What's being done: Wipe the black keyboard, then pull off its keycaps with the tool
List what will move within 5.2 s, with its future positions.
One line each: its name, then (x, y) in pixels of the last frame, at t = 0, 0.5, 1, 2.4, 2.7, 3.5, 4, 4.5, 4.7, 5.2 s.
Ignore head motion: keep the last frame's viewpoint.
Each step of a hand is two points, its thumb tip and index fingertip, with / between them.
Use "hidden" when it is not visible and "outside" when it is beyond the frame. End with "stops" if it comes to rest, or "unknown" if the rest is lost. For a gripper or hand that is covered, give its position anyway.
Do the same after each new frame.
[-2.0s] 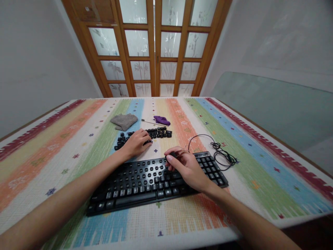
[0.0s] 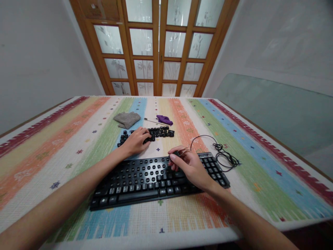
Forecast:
small metal keycap puller tool: (178, 153) (180, 162) (161, 176) (165, 123) (174, 116) (170, 121) (171, 123) (173, 123) (176, 123) (179, 162)
small black keycap: hidden hidden hidden (152, 133) (164, 126) (158, 131) (155, 132) (159, 139) (158, 139) (157, 137)
left hand: (149, 141)/(151, 140) (142, 157)/(143, 154) (155, 202)/(152, 181) (155, 142)/(154, 132) (164, 131)/(162, 126) (160, 134)/(161, 134) (156, 135)/(157, 135) (158, 142)/(161, 140) (157, 141)/(160, 140) (158, 139)/(160, 136)
right hand: (170, 156)/(168, 156) (170, 168)/(172, 171) (153, 183)/(157, 182) (159, 127)/(159, 127) (166, 119)/(166, 120) (163, 125)/(163, 127) (166, 129)/(166, 131) (168, 130)/(168, 132) (170, 129)/(170, 131) (170, 170)/(171, 170)

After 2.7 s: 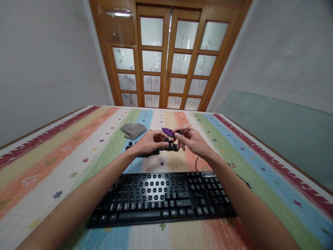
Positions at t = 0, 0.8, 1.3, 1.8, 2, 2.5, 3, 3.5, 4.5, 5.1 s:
small metal keycap puller tool: (181, 132) (175, 136) (177, 138) (179, 138) (182, 139) (184, 181) (169, 184) (183, 161) (191, 166) (177, 192)
small black keycap: (170, 142) (164, 146) (160, 147) (163, 153) (163, 153) (162, 151) (162, 154) (162, 154) hidden hidden
small black keycap: hidden hidden hidden hidden hidden hidden hidden (171, 176) (169, 159) (168, 152)
left hand: (169, 146)/(168, 141) (165, 148)/(166, 149) (161, 149)/(162, 149) (162, 156)/(166, 154) (162, 155)/(164, 154) (163, 152)/(164, 150) (159, 168)/(161, 169) (169, 187)/(173, 169) (169, 162)/(172, 161) (169, 155)/(169, 153)
right hand: (173, 135)/(172, 135) (169, 140)/(169, 142) (171, 144)/(172, 146) (174, 145)/(174, 147) (176, 145)/(176, 146) (174, 189)/(176, 189) (162, 192)/(166, 195) (175, 165)/(176, 168) (182, 172)/(183, 176) (170, 199)/(172, 201)

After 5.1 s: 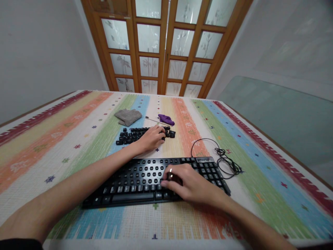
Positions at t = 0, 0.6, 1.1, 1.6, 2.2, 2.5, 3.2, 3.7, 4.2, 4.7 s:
small metal keycap puller tool: (171, 176) (185, 149) (191, 147) (195, 148) (193, 155) (193, 161) (185, 167) (183, 176) (182, 174) (180, 178)
small black keycap: hidden (174, 166) (171, 153) (171, 141) (169, 138) (166, 138) stops
left hand: (164, 141)/(164, 140) (166, 141)/(167, 140) (174, 161)/(176, 152) (171, 145)/(173, 142) (171, 141)/(170, 141) (168, 141)/(167, 139) (173, 179)/(172, 175) (176, 185)/(173, 183) (175, 182)/(173, 179) (173, 181)/(173, 181)
right hand: (163, 183)/(165, 184) (174, 154)/(175, 161) (182, 150)/(178, 150) (183, 153)/(184, 159) (182, 163)/(183, 167) (183, 169)/(184, 171) (186, 170)/(189, 178) (183, 183)/(182, 182) (183, 180)/(182, 182) (182, 182)/(183, 179)

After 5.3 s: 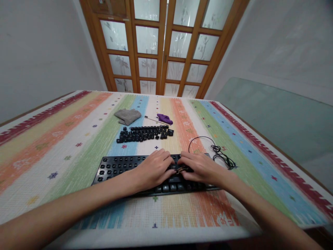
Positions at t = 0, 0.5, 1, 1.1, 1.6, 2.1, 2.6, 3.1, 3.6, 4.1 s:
small metal keycap puller tool: (182, 169) (179, 140) (176, 138) (176, 138) (154, 142) (107, 167) (101, 185) (98, 189) stops
wide black Enter keycap: (177, 171) (173, 139) (171, 138) (171, 138) (168, 138) (163, 139) stops
left hand: (174, 171)/(171, 167) (127, 157)/(127, 153) (92, 174)/(95, 169) (92, 176)/(94, 170) (89, 190)/(95, 187) (89, 190)/(95, 184) (91, 190)/(95, 188) stops
right hand: (182, 169)/(180, 166) (177, 143)/(178, 142) (175, 140)/(174, 136) (175, 139)/(175, 136) (154, 145)/(154, 150) (103, 168)/(113, 176) (99, 191)/(106, 187) (98, 191)/(105, 184) stops

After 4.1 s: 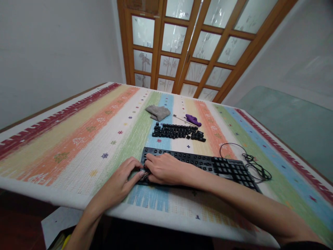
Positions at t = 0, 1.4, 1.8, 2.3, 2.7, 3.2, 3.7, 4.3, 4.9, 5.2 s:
small metal keycap puller tool: (145, 174) (144, 175) (143, 175) (163, 141) (179, 148) (183, 150) (172, 159) (166, 162) (162, 148) (168, 140)
wide black Shift keycap: (143, 172) (142, 172) (142, 171) (150, 143) (154, 138) stops
small black keycap: hidden hidden hidden hidden hidden hidden hidden hidden (152, 171) (148, 166)
left hand: (143, 172)/(143, 173) (140, 171)/(140, 174) (140, 172)/(142, 174) (146, 146)/(146, 146) (152, 140)/(151, 141) (152, 140)/(151, 140) (152, 141)/(153, 139) (151, 139)/(152, 140) (151, 140)/(151, 142) (152, 140)/(154, 141)
right hand: (146, 176)/(149, 168) (145, 176)/(148, 168) (144, 177)/(147, 168) (164, 146)/(162, 148) (180, 154)/(182, 160) (181, 157)/(182, 160) (166, 167)/(163, 165) (159, 168)/(157, 168) (157, 149)/(158, 158) (163, 141)/(163, 147)

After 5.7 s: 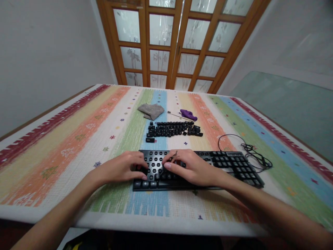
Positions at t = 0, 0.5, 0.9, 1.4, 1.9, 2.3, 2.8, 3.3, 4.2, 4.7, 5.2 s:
small metal keycap puller tool: (171, 159) (169, 164) (157, 181) (166, 150) (176, 134) (170, 133) (168, 131) (167, 132) (170, 131) (174, 132) (185, 151)
small black keycap: (144, 169) (143, 161) (143, 154) (149, 147) (159, 140) (158, 140) (156, 139) hidden hidden hidden hidden
small black keycap: hidden hidden hidden (158, 175) (165, 143) (165, 143) (162, 140) (161, 140) hidden hidden hidden
left hand: (148, 179)/(148, 173) (141, 165)/(148, 158) (144, 158)/(146, 152) (152, 151)/(154, 144) (159, 143)/(162, 140) (157, 143)/(161, 140) (156, 142)/(162, 138) (158, 143)/(163, 142) (162, 142)/(162, 144) stops
right hand: (165, 165)/(164, 167) (163, 167)/(161, 170) (155, 184)/(156, 184) (160, 153)/(163, 161) (172, 137)/(171, 141) (167, 136)/(163, 137) (164, 134)/(161, 135) (164, 135)/(161, 137) (166, 133)/(166, 139) (169, 134)/(168, 138) (178, 155)/(175, 158)

